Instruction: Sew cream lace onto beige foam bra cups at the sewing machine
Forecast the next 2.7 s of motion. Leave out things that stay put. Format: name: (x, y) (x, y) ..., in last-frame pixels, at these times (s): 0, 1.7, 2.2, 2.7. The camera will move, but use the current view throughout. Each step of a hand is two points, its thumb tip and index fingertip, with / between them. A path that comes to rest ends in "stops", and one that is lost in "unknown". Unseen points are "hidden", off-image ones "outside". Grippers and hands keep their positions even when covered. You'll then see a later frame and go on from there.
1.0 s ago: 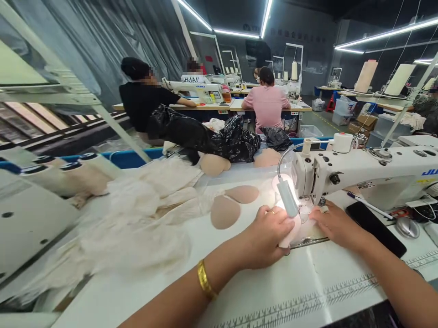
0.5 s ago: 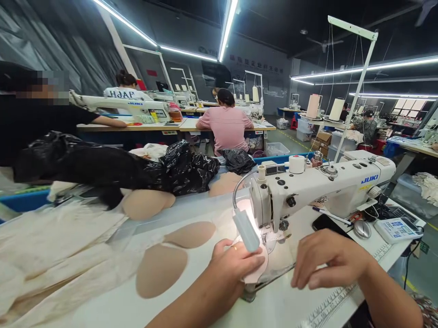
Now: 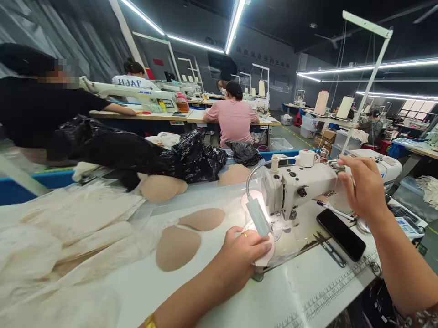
beige foam cup with lace sewn on: (264, 246) (273, 237) (274, 237) (265, 238)
right hand: (337, 177)/(333, 164) (290, 230)/(288, 228) (290, 230)/(287, 225) (346, 194)/(342, 182)

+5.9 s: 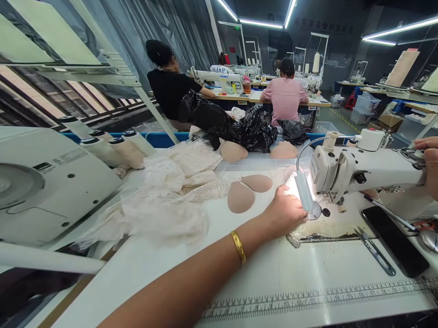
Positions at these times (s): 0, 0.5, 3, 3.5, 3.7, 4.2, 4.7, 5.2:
beige foam cup with lace sewn on: (294, 187) (289, 175) hidden hidden hidden hidden hidden hidden
cream lace piece: hidden hidden hidden (192, 210) (217, 217) (285, 236) (293, 238) (299, 272)
dark metal thread snips: (376, 251) (376, 251) (376, 251) (376, 251) (376, 251) (333, 260) (314, 266) (376, 249)
right hand: (428, 151)/(415, 152) (419, 211)/(410, 198) outside/(276, 320) unknown

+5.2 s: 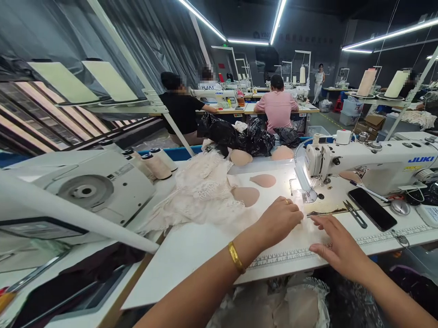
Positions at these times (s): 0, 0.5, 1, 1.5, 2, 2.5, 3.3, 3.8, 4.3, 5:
cream lace piece: (301, 233) (297, 238) (294, 242) (299, 236) (299, 232) (302, 237) (295, 208) (302, 209) (305, 205) (307, 206)
beige foam bra cup: (246, 196) (246, 196) (246, 196) (246, 196) (248, 189) (294, 218) (296, 201) (302, 203) (305, 199) (307, 199)
left hand: (300, 221)/(298, 226) (300, 212)/(284, 221) (294, 208)/(284, 223) (283, 206)/(276, 208) (249, 193)/(251, 196) (279, 207)/(275, 210) (285, 205)/(278, 214) (290, 209)/(291, 213) (299, 206)/(298, 212) (302, 206)/(302, 212)
right hand: (313, 243)/(310, 218) (308, 221)/(302, 214) (295, 244)/(296, 229) (308, 206)/(310, 217) (306, 205)/(306, 212) (318, 198)/(308, 207) (307, 206)/(297, 210) (312, 207)/(306, 211) stops

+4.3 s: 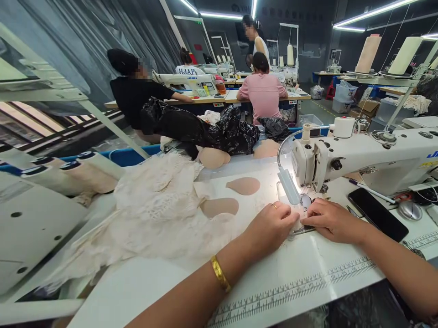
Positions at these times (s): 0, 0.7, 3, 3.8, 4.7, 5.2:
cream lace piece: (299, 219) (301, 219) (302, 265) (303, 264) (306, 261) (315, 264)
beige foam bra cup: (298, 216) (300, 216) (306, 284) (315, 280) (317, 278) (312, 261)
left hand: (291, 220)/(290, 228) (295, 219)/(296, 227) (278, 236)/(289, 235) (296, 244)/(297, 236) (304, 240)/(309, 237) (307, 287)/(316, 282)
right hand: (314, 222)/(302, 226) (311, 221)/(303, 222) (314, 268)/(313, 234) (319, 265)/(322, 229) (319, 263)/(322, 226) (312, 239)/(308, 244)

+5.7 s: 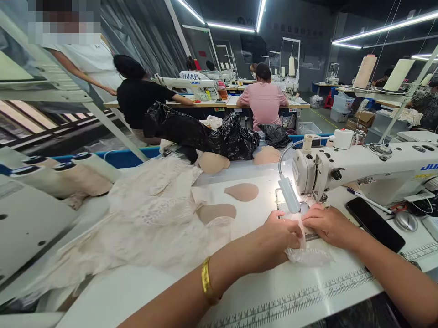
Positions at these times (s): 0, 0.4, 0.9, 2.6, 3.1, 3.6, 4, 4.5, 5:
cream lace piece: (306, 246) (307, 242) (305, 240) (307, 224) (303, 224) (305, 222) (304, 220) stops
beige foam bra cup: (300, 231) (302, 228) (301, 227) (303, 218) (301, 221) (305, 224) (304, 222) stops
left hand: (286, 251)/(288, 261) (289, 246)/(288, 256) (286, 244)/(287, 255) (290, 216)/(289, 228) (293, 234)/(293, 228) (285, 233)/(290, 236) (280, 225)/(288, 232) stops

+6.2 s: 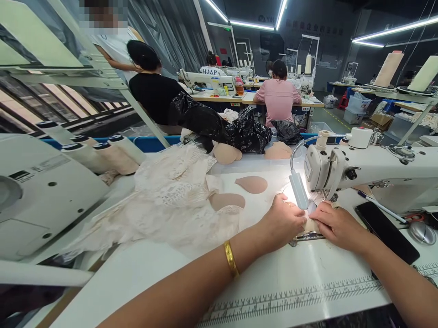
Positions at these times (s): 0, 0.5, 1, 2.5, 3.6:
cream lace piece: (307, 214) (284, 192) hidden hidden hidden
beige foam bra cup: (307, 214) (284, 192) hidden hidden hidden
cream lace piece: hidden hidden (232, 214) (292, 288) (277, 274)
beige foam bra cup: (228, 201) (228, 201) (228, 201) (228, 201) (277, 229)
right hand: (320, 221)/(311, 225) (325, 226)/(321, 232) (356, 246)/(349, 233) (299, 269)/(301, 245) (306, 219)/(296, 225)

